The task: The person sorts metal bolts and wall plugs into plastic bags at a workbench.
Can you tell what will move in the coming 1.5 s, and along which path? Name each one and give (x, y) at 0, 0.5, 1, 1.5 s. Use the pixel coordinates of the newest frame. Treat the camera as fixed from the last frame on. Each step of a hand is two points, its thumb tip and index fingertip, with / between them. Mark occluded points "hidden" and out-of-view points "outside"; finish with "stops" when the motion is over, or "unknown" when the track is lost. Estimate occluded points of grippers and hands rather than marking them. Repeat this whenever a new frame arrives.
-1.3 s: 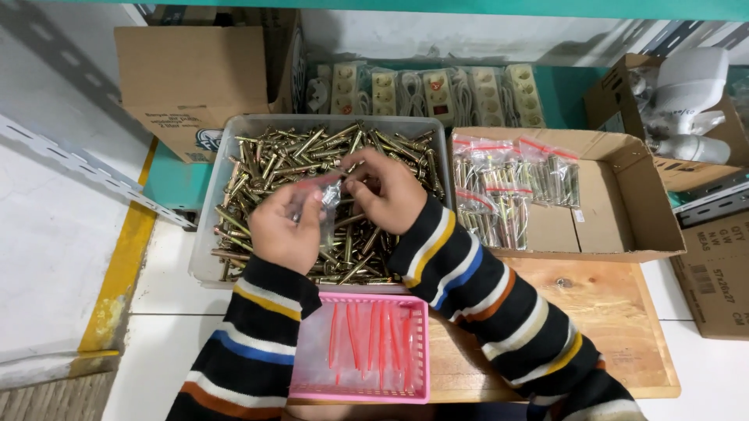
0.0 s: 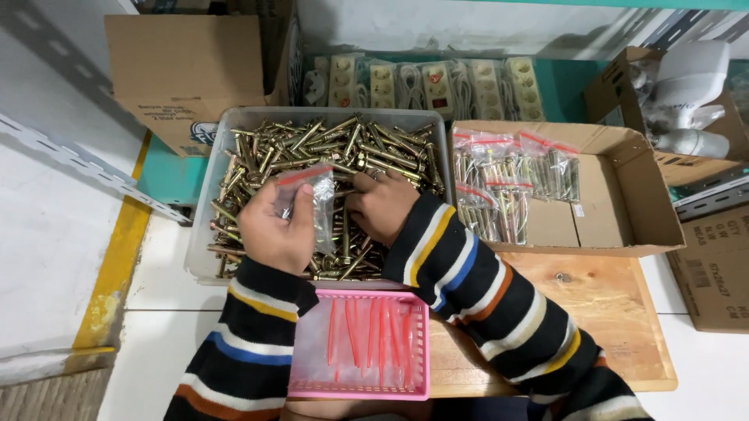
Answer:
small clear zip bag with red seal: (310, 203) (299, 198) (298, 202) (292, 195)
left hand: (305, 187)/(307, 180) (287, 181)/(289, 173) (289, 189)/(291, 182) (281, 183)/(283, 177)
right hand: (353, 218)/(351, 206) (333, 220)/(333, 211) (317, 217)/(328, 217) (324, 225)/(323, 218)

